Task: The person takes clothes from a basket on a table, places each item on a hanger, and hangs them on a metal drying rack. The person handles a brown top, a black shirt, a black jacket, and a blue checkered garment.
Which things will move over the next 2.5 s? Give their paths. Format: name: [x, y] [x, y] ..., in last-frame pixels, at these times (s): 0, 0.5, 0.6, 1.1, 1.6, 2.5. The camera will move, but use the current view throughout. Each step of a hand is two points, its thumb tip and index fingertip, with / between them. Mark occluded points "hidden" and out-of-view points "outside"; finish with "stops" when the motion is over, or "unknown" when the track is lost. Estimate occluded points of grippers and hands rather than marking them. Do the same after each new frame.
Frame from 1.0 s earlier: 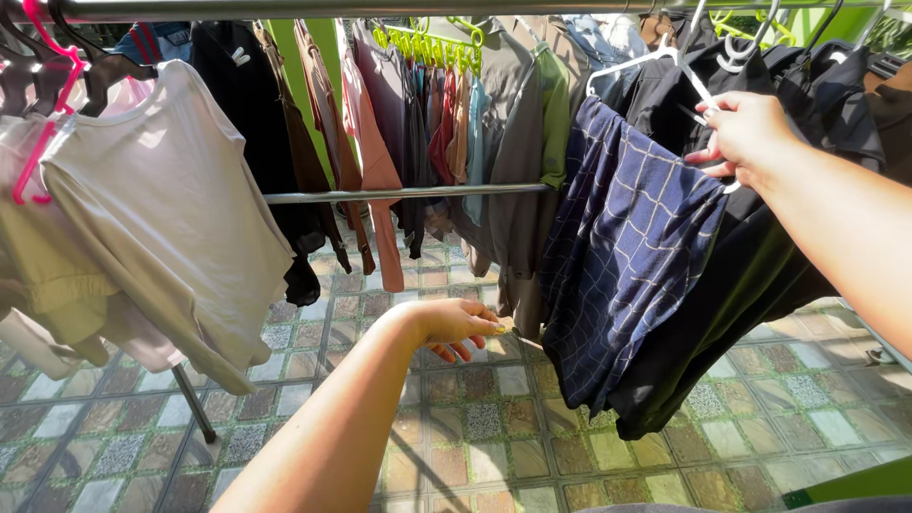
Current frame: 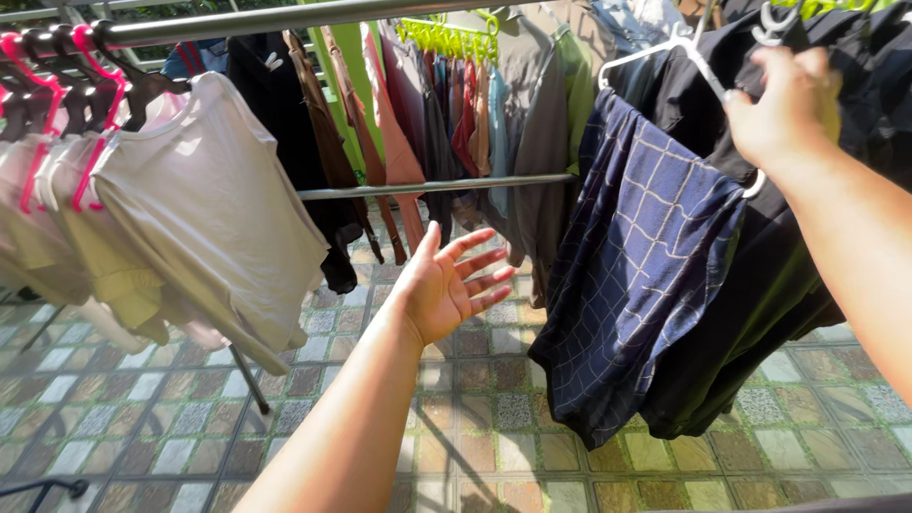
left hand: [437, 225]/[494, 238] [38, 428]/[154, 385] outside/[54, 470] outside unknown
right hand: [719, 101]/[732, 73] [193, 346]/[196, 338] [84, 441]/[88, 429] outside outside unknown

